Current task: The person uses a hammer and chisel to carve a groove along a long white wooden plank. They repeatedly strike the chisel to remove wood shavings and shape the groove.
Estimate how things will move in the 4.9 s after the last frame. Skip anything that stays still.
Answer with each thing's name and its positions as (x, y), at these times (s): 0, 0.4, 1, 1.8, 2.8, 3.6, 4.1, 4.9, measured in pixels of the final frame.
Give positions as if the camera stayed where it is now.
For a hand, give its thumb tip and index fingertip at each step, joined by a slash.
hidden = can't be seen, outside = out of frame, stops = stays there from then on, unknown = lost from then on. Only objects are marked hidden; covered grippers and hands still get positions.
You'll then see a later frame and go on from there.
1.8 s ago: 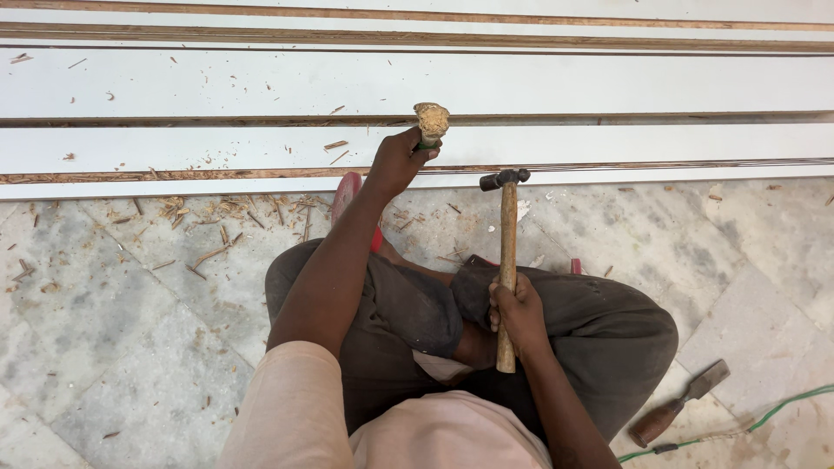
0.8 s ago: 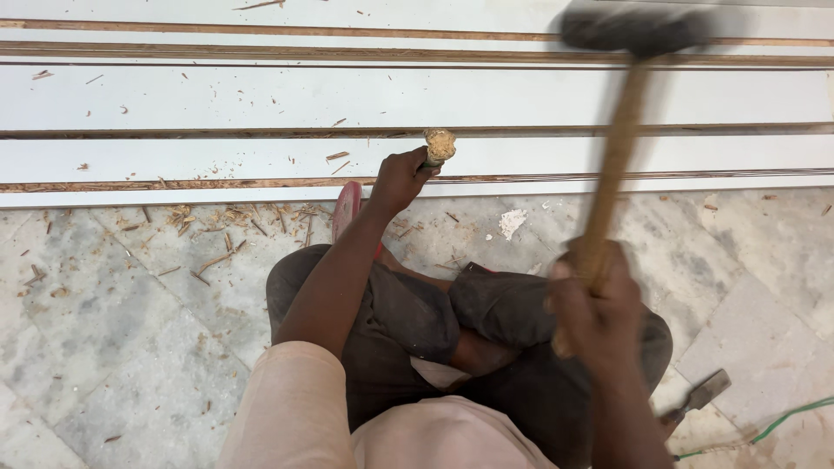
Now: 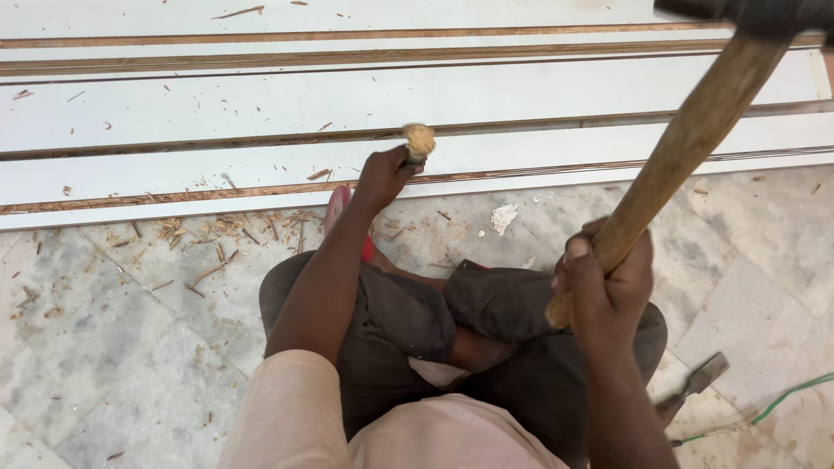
ball-peen hammer with wooden handle: (684, 143) (568, 214) (519, 206) (529, 224) (514, 227) (492, 197) (492, 217) (594, 205)
chisel with frayed pale wooden handle: (413, 152) (407, 145) (424, 159) (421, 150) (428, 156) (426, 158) (433, 161) (433, 162)
left hand: (419, 166)/(413, 161) (415, 159)/(412, 152) (427, 169)/(419, 161) (427, 162)/(421, 160) (434, 166)/(424, 165) (433, 167)/(424, 163) (434, 175)/(427, 168) (430, 176)/(426, 167)
right hand: (579, 247)/(589, 236) (534, 281)/(536, 280) (490, 266)/(498, 262) (507, 274)/(510, 274) (498, 278)/(500, 277) (498, 259)/(505, 253) (490, 259)/(499, 258) (553, 265)/(555, 267)

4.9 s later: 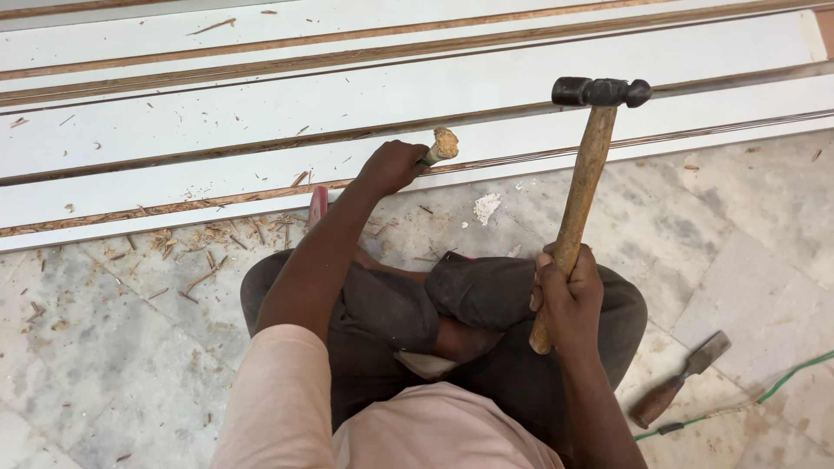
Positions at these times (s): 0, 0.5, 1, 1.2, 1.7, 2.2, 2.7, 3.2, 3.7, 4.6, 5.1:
ball-peen hammer with wooden handle: (584, 189) (574, 192) (597, 187) (572, 196) (486, 229) (535, 217) (518, 210) (554, 192) (526, 196) (476, 224) (516, 188)
chisel with frayed pale wooden handle: (430, 155) (430, 154) (428, 158) (426, 157) (429, 162) (408, 141) (419, 147) (429, 156) (426, 161) (387, 145) (409, 151)
left hand: (427, 170)/(424, 162) (430, 167)/(424, 159) (426, 172)/(422, 164) (425, 170)/(421, 163) (415, 175)/(414, 172) (412, 156)/(406, 150) (422, 160)/(416, 152) (424, 167)/(420, 160) (420, 170)/(417, 167) (398, 157)/(391, 149) (414, 162)/(405, 154)
right hand: (543, 256)/(546, 258) (539, 260)/(541, 261) (551, 256)/(551, 256) (538, 261)/(539, 258) (479, 265)/(481, 267) (513, 248)/(513, 251) (500, 250)/(501, 253) (518, 243)/(519, 245) (493, 251)/(495, 251) (462, 261)/(463, 261) (485, 247)/(489, 243)

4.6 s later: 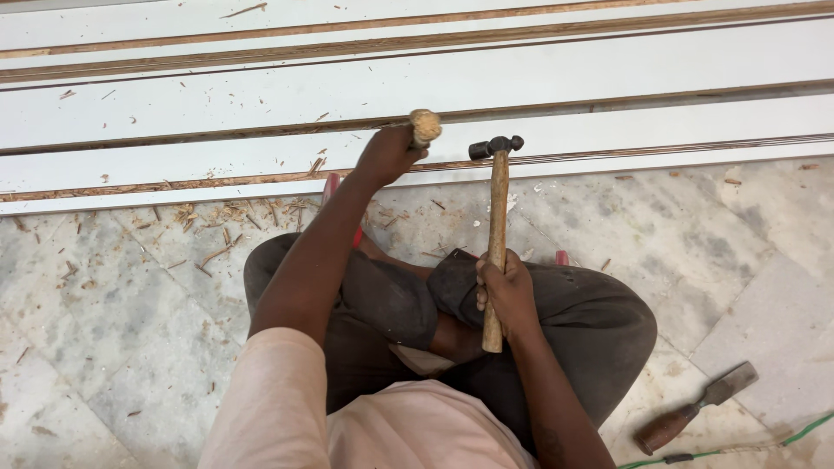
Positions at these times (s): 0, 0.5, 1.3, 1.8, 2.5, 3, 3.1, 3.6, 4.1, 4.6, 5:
ball-peen hammer with wooden handle: (498, 227) (541, 192) (494, 216) (496, 216) (508, 214) (498, 215) (486, 222) (541, 206) (487, 212) (532, 189) (470, 222)
chisel with frayed pale wooden handle: (417, 141) (439, 147) (443, 149) (443, 151) (448, 155) (445, 156) (439, 162) (429, 143) (433, 145) (410, 149) (409, 156)
left hand: (427, 153)/(421, 145) (443, 159)/(435, 150) (441, 163)/(442, 151) (439, 164)/(440, 155) (438, 168)/(443, 158) (436, 168)/(438, 160) (429, 173)/(430, 163) (430, 159)/(428, 147) (429, 162)/(429, 152) (410, 165)/(407, 153) (407, 170)/(404, 159)
right hand: (480, 263)/(482, 264) (503, 251)/(507, 247) (476, 259)/(481, 259) (476, 258)/(480, 259) (486, 252)/(492, 252) (482, 250)/(488, 251) (468, 257)/(472, 257) (505, 245)/(508, 242) (475, 252)/(480, 248) (498, 244)/(501, 237) (456, 259)/(461, 260)

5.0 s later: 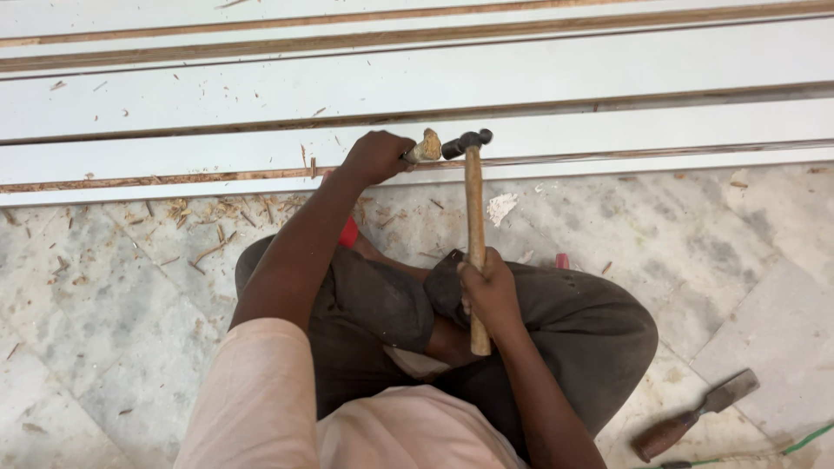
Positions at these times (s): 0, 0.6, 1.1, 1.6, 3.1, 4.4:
ball-peen hammer with wooden handle: (476, 224) (468, 217) (503, 204) (537, 193) (467, 228) (500, 196)
chisel with frayed pale wooden handle: (413, 154) (376, 159) (398, 147) (424, 161) (411, 157) (422, 149)
left hand: (411, 168)/(409, 156) (371, 170)/(368, 162) (403, 159)/(397, 147) (441, 170)/(435, 159) (417, 164)/(411, 153) (430, 155)/(424, 147)
right hand: (460, 261)/(466, 263) (455, 263)/(461, 263) (480, 252)/(484, 247) (502, 247)/(507, 240) (453, 265)/(457, 262) (470, 245)/(475, 241)

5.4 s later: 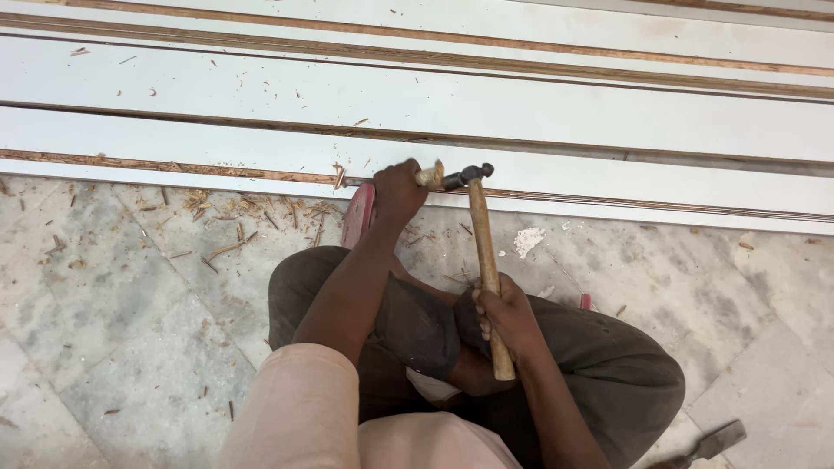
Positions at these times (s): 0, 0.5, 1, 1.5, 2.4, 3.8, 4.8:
ball-peen hammer with wooden handle: (485, 253) (521, 273) (515, 270) (514, 270) (597, 223) (538, 253) (591, 249)
chisel with frayed pale wooden handle: (414, 179) (455, 152) (474, 157) (476, 158) (477, 165) (487, 172) (476, 164)
left hand: (424, 181)/(417, 176) (477, 161)/(473, 148) (493, 170)/(491, 164) (495, 171)/(492, 166) (487, 174)/(480, 162) (488, 190)/(494, 158) (473, 181)/(473, 166)
right hand: (475, 292)/(477, 288) (502, 292)/(502, 291) (496, 290)/(498, 289) (495, 291)/(497, 289) (554, 293)/(566, 277) (524, 293)/(530, 291) (538, 280)/(540, 277)

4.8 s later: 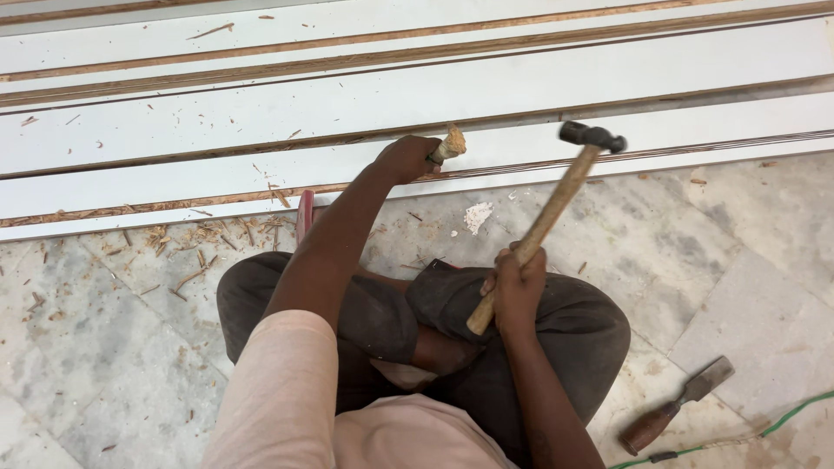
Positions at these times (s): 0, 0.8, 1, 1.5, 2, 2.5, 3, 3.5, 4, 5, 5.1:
ball-peen hammer with wooden handle: (550, 214) (505, 217) (501, 218) (482, 227) (517, 221) (530, 212) (500, 209) (511, 209) (514, 206) (516, 209) (530, 209)
chisel with frayed pale wooden handle: (439, 154) (445, 155) (441, 157) (434, 165) (423, 149) (430, 154) (394, 161) (422, 156) (429, 158) (407, 154) (418, 154)
left hand: (439, 170)/(438, 156) (448, 171)/(447, 154) (444, 173)/(443, 157) (430, 179)/(427, 167) (428, 167)/(422, 153) (432, 170)/(429, 156) (396, 175)/(390, 164) (426, 170)/(420, 156) (432, 172)/(430, 155) (415, 169)/(405, 158) (423, 170)/(416, 156)
right hand: (502, 254)/(506, 251) (481, 255)/(485, 253) (480, 255)/(482, 252) (464, 267)/(465, 262) (492, 254)/(492, 249) (492, 258)/(494, 249) (475, 257)/(480, 250) (485, 255)/(489, 248) (480, 263)/(488, 256) (488, 257)/(490, 250) (496, 256)/(498, 246)

